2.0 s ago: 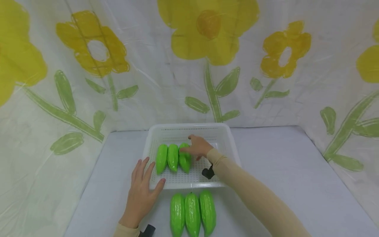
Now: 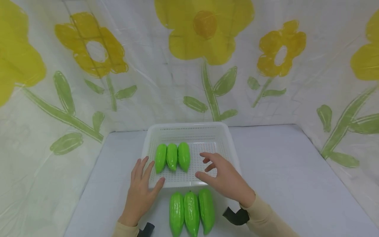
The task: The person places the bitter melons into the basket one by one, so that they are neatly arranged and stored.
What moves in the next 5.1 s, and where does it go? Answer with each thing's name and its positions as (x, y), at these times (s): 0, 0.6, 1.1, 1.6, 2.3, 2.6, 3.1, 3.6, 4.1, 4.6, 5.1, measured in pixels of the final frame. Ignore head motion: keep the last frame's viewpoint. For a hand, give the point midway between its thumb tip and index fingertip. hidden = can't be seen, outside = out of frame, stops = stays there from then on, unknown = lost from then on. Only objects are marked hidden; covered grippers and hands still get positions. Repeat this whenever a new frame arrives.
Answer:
green bitter melon: (207, 211) (207, 211) (207, 211) (206, 210) (206, 210) (206, 213) (207, 216) (207, 211) (205, 185) (203, 163) (202, 153)
right hand: (195, 165) (199, 190) (202, 194) (199, 192) (199, 193) (199, 197) (199, 203) (200, 195) (199, 170) (197, 151) (196, 143)

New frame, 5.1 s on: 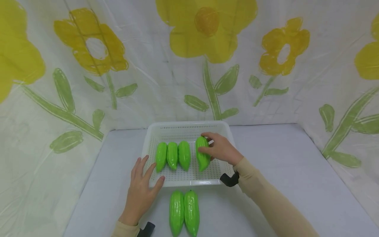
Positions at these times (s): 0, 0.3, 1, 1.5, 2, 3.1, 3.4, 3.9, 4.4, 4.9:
green bitter melon: (203, 153) (203, 151) (197, 153) stops
right hand: (197, 142) (197, 140) (190, 144) (188, 147) (189, 145) (184, 138) (185, 140) (185, 148) (183, 165) (182, 190)

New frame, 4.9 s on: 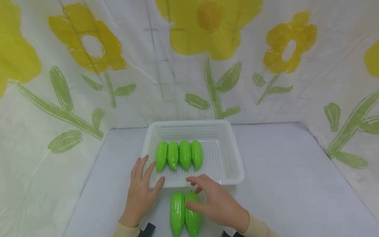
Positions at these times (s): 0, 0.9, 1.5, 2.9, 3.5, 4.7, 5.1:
green bitter melon: (193, 213) (194, 212) (193, 213) (193, 214) (199, 201) (208, 152) (208, 146)
right hand: (183, 193) (186, 199) (185, 199) (183, 204) (190, 187) (202, 141) (203, 136)

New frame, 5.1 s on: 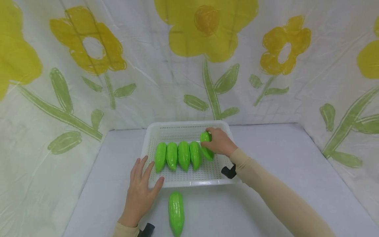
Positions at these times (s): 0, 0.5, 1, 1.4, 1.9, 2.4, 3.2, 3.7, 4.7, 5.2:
green bitter melon: (207, 146) (206, 149) (207, 153) stops
left hand: (155, 171) (155, 171) (155, 171) (155, 171) (155, 171) (155, 171) (155, 172) (156, 172) (150, 177) (154, 199)
right hand: (201, 137) (201, 143) (202, 145) (202, 144) (202, 138) (204, 141) (220, 164) stops

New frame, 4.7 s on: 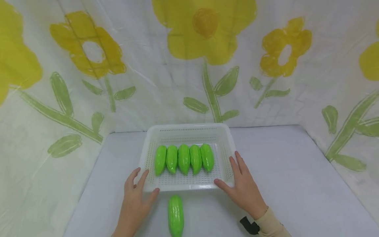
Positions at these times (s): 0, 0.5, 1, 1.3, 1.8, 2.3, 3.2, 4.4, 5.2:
green bitter melon: (176, 216) (176, 216) (176, 216) (176, 216) (178, 215) (185, 222) (198, 170) (216, 153) (219, 156)
left hand: (150, 180) (153, 203) (175, 210) (178, 208) (182, 209) (191, 216) (204, 165) (223, 146) (223, 149)

